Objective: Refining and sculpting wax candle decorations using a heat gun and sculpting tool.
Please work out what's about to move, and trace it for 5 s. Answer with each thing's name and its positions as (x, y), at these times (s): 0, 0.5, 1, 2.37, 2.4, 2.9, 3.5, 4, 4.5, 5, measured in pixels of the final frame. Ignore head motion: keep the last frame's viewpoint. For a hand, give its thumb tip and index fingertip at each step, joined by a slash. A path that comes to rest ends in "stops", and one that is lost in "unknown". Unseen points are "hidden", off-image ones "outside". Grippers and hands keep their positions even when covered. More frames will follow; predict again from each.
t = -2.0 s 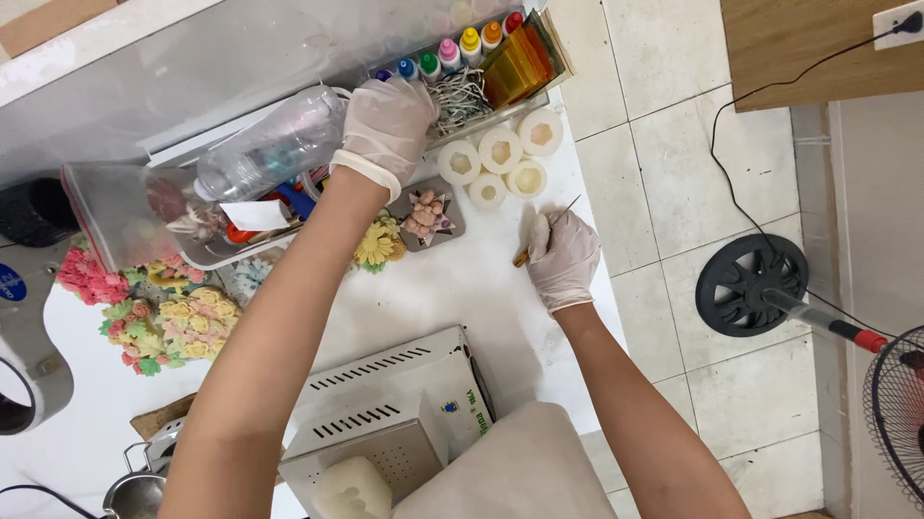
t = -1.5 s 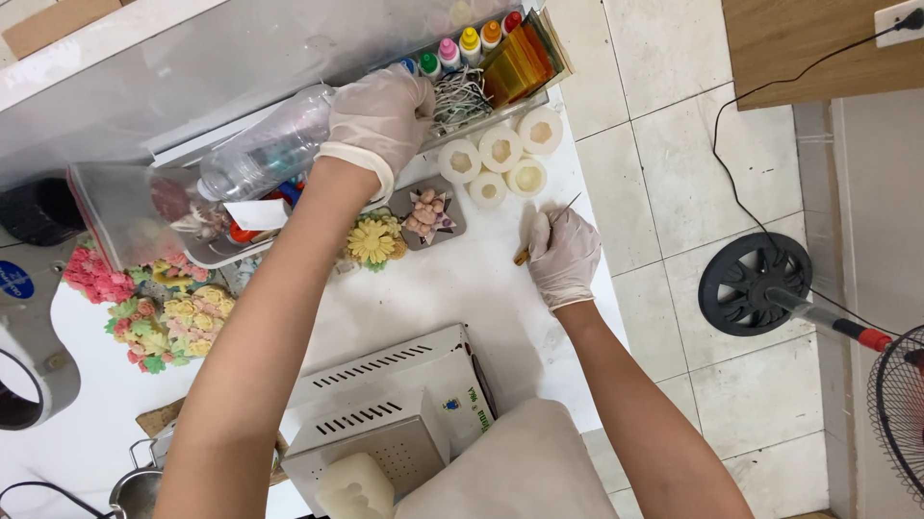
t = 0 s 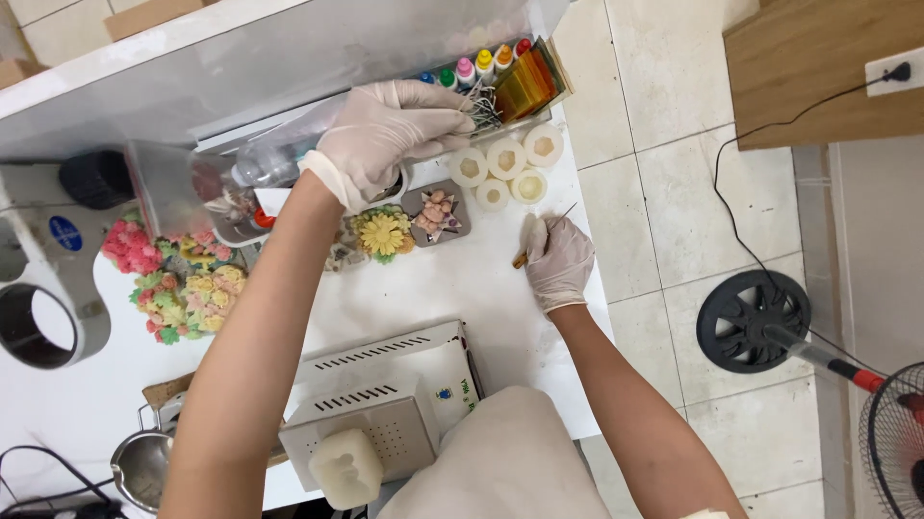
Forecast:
wooden-handled needle sculpting tool: (543, 236) (550, 216) (609, 220) (631, 372) (635, 369) (676, 310) (671, 278) (680, 172) (673, 159) (675, 149)
small cream wax decoration: hidden hidden hidden hidden hidden (649, 294) (624, 280) (631, 174) (628, 150) (632, 136)
white candle wick: (475, 98) (318, 250) hidden hidden hidden hidden (596, 301) (583, 184) stops
left hand: (454, 114)/(460, 108) (294, 349)/(298, 306) (368, 436)/(360, 414) (379, 457)/(366, 434) (381, 457)/(367, 436) (501, 457)/(482, 449) (601, 339)/(586, 334) (528, 146)/(494, 96) (516, 153)/(495, 99) (509, 150)/(485, 108)
right hand: (535, 224)/(542, 232) (547, 202)/(553, 206) (619, 201)/(590, 212) (653, 361)/(619, 346) (657, 358)/(623, 343) (688, 294)/(649, 293) (633, 291)/(612, 282) (643, 173)/(629, 172) (643, 155)/(629, 153) (644, 143)/(632, 140)

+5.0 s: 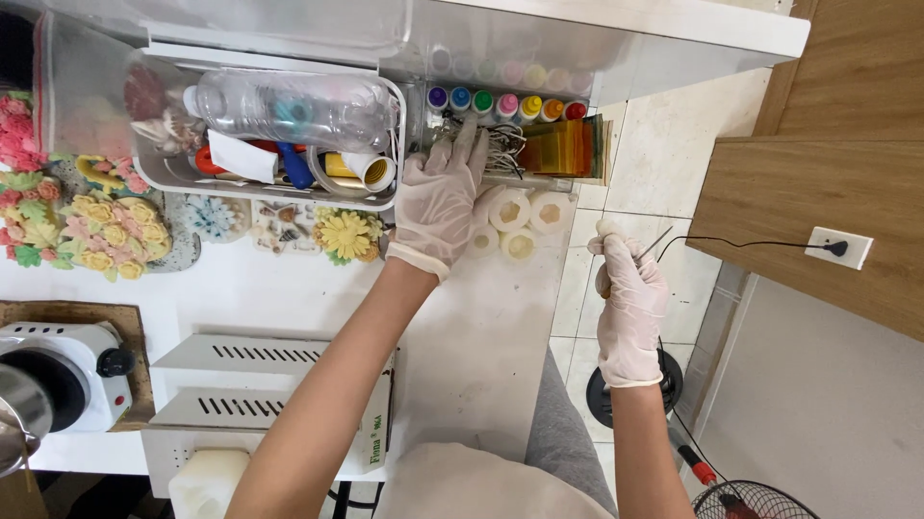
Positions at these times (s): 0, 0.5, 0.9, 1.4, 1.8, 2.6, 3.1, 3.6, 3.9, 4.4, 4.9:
thin bent black wire: hidden hidden hidden (497, 101) (510, 97) (514, 99) (518, 98) (513, 113) (455, 117) stops
left hand: (486, 186)/(479, 132) (486, 189)/(472, 154) (498, 179)/(475, 138) (470, 114)/(471, 119) (477, 131)/(476, 124) (500, 148)/(498, 121) (507, 132)/(507, 106) (492, 149)/(502, 122) (473, 153)/(464, 138) (507, 167)/(510, 126) (496, 168)/(481, 150)

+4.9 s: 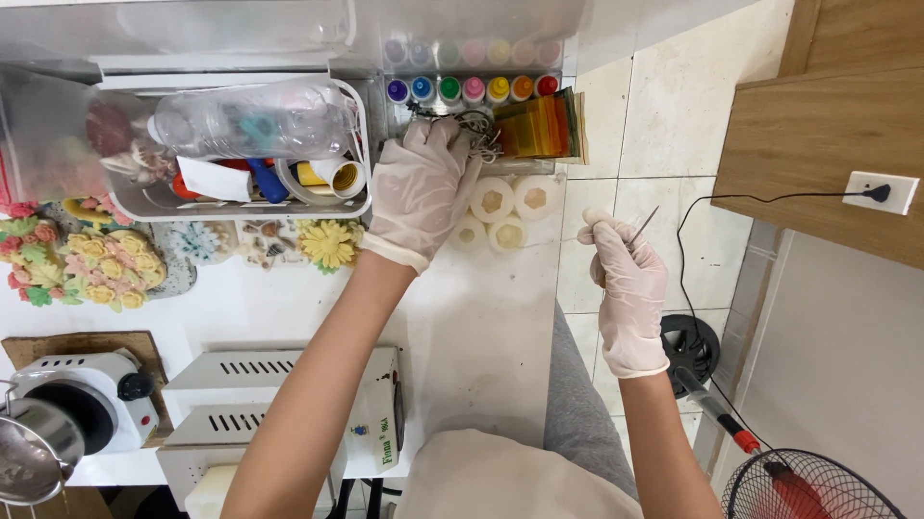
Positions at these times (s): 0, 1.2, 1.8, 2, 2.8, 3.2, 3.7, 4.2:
wooden-handled needle sculpting tool: (631, 242) (501, 168) (497, 136) (499, 134) (470, 119) (482, 122) (533, 133) (534, 156)
thin bent black wire: (424, 111) (403, 158) stops
left hand: (475, 163)/(458, 145) (476, 192)/(451, 146) (467, 198)/(453, 151) (459, 196)/(454, 151) (460, 189)/(457, 145) (463, 190)/(455, 146) (450, 187)/(437, 134) (430, 161)/(447, 91)
right hand: (602, 226)/(591, 217) (481, 169)/(484, 143) (480, 139)/(483, 121) (483, 135)/(485, 115) (457, 123)/(465, 111) (467, 121)/(481, 115) (511, 130)/(522, 123) (504, 162)/(508, 141)

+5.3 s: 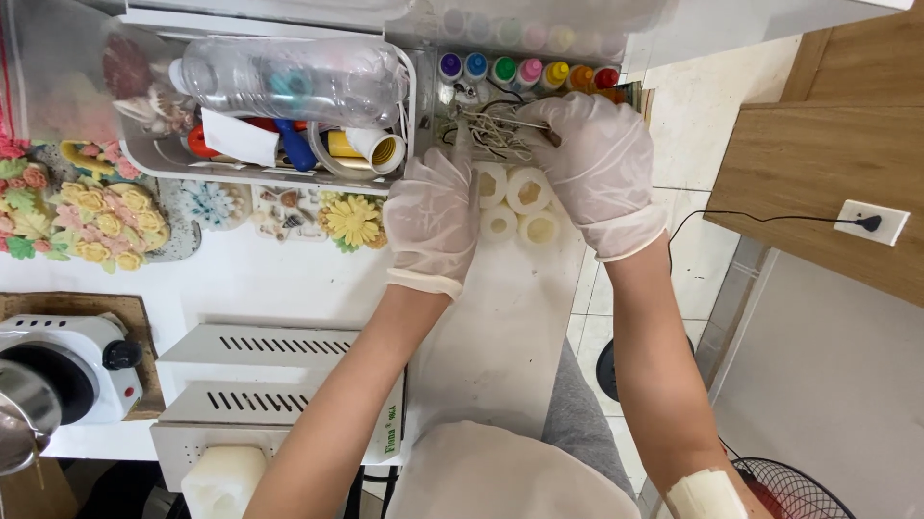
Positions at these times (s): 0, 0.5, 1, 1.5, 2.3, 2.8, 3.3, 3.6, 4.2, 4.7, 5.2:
wooden-handled needle sculpting tool: (546, 130) (542, 121) (555, 123) (537, 126) (531, 136) (535, 138) (609, 153) (618, 251) (612, 429) outside (408, 504)
small cream wax decoration: hidden hidden hidden hidden hidden hidden (547, 154) (566, 248) (534, 414) outside (342, 513)
white candle wick: hidden hidden hidden hidden hidden hidden (518, 164) (538, 271) (538, 456) hidden hidden
left hand: (461, 182)/(452, 128) (466, 183)/(462, 126) (473, 200)/(472, 146) (490, 209)/(486, 148) (489, 210)/(480, 139) (489, 206)/(482, 140) (489, 186)/(471, 153) (512, 303)/(515, 285) (528, 506)/(536, 489) outside outside
right hand: (526, 131)/(533, 113) (524, 120)/(528, 107) (535, 126)/(542, 107) (515, 140)/(521, 109) (506, 140)/(518, 121) (504, 140)/(515, 125) (563, 146)/(558, 144) (569, 250)/(572, 248) (551, 430)/(542, 410) outside/(483, 518) outside/(374, 500)

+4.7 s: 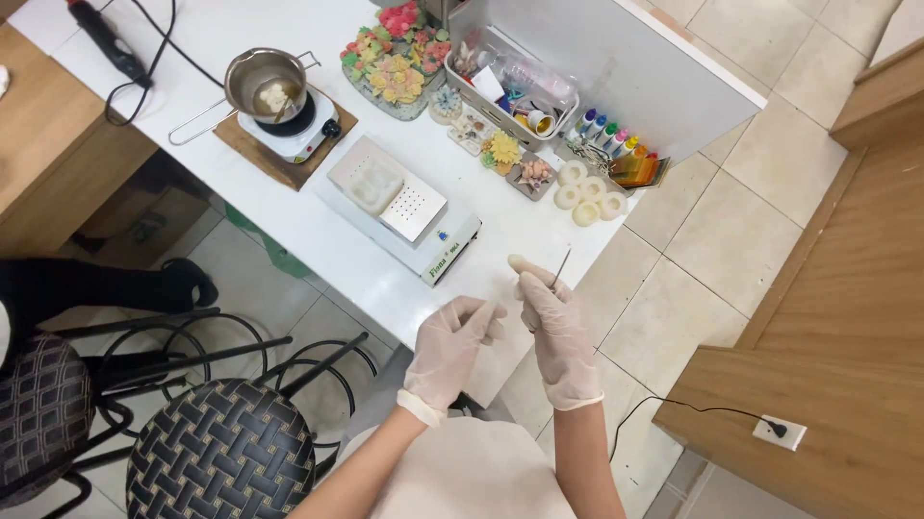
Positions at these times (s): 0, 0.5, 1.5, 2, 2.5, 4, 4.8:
wooden-handled needle sculpting tool: (554, 281) (493, 218) (454, 207) (474, 224) (513, 229) (484, 211) (259, 19)
small cream wax decoration: (514, 261) (450, 209) (426, 196) (447, 206) (490, 206) (485, 188) outside
black heat gun with red tip: (107, 40) (107, 40) (107, 40) (107, 40) (107, 40) (120, 6) outside
left hand: (491, 307)/(502, 316) (424, 285)/(439, 285) (314, 192)/(333, 201) (307, 218)/(315, 215) unknown
right hand: (527, 278)/(513, 268) (459, 211)/(462, 222) (428, 193)/(430, 204) (445, 209)/(452, 209) (493, 211)/(488, 210) (476, 203)/(487, 191) (220, 28)/outside

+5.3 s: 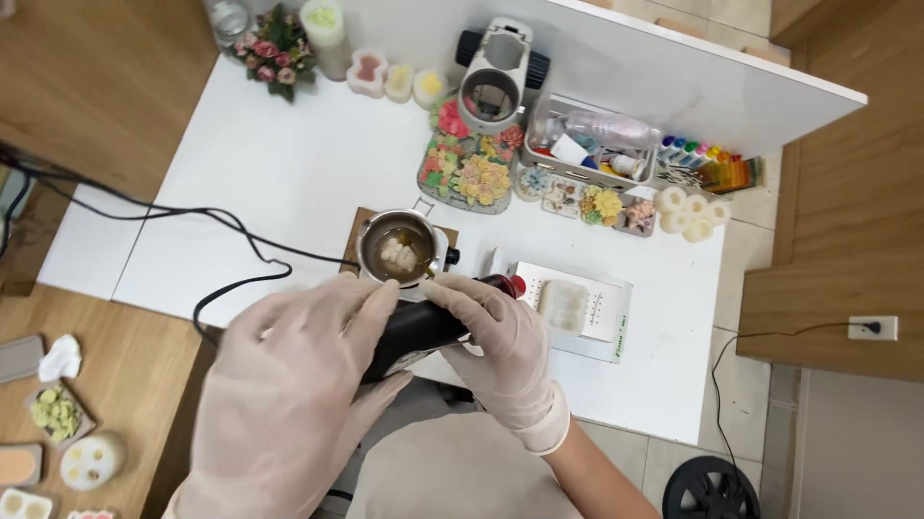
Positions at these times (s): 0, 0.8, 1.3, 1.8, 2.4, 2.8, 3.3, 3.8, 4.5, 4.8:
wooden-handled needle sculpting tool: hidden hidden (658, 287) (662, 307) (648, 289) (652, 290) (652, 283) (647, 286) (640, 264) (610, 240)
small cream wax decoration: hidden hidden (645, 272) (651, 298) (633, 287) (637, 289) (642, 288) (635, 290) (630, 268) (606, 241)
black heat gun with red tip: (426, 323) (470, 359) (407, 334) (436, 332) (474, 323) (481, 309) (461, 292) (441, 275) (391, 143) (403, 142)
left hand: (397, 380)/(390, 305) (460, 369)/(439, 338) (392, 312)/(379, 313) (446, 328)/(424, 322) (504, 338)/(483, 334) (508, 319)/(496, 324) (507, 336)/(503, 331) (494, 335)/(489, 328) (443, 151)/(422, 144) (431, 133)/(410, 126)
right hand: (442, 340)/(426, 290) (475, 383)/(485, 330) (626, 299)/(642, 274) (651, 307)/(649, 298) (637, 294)/(630, 289) (641, 295)/(632, 291) (648, 288)/(645, 292) (640, 293)/(633, 293) (637, 273)/(632, 269) (609, 248)/(612, 242)

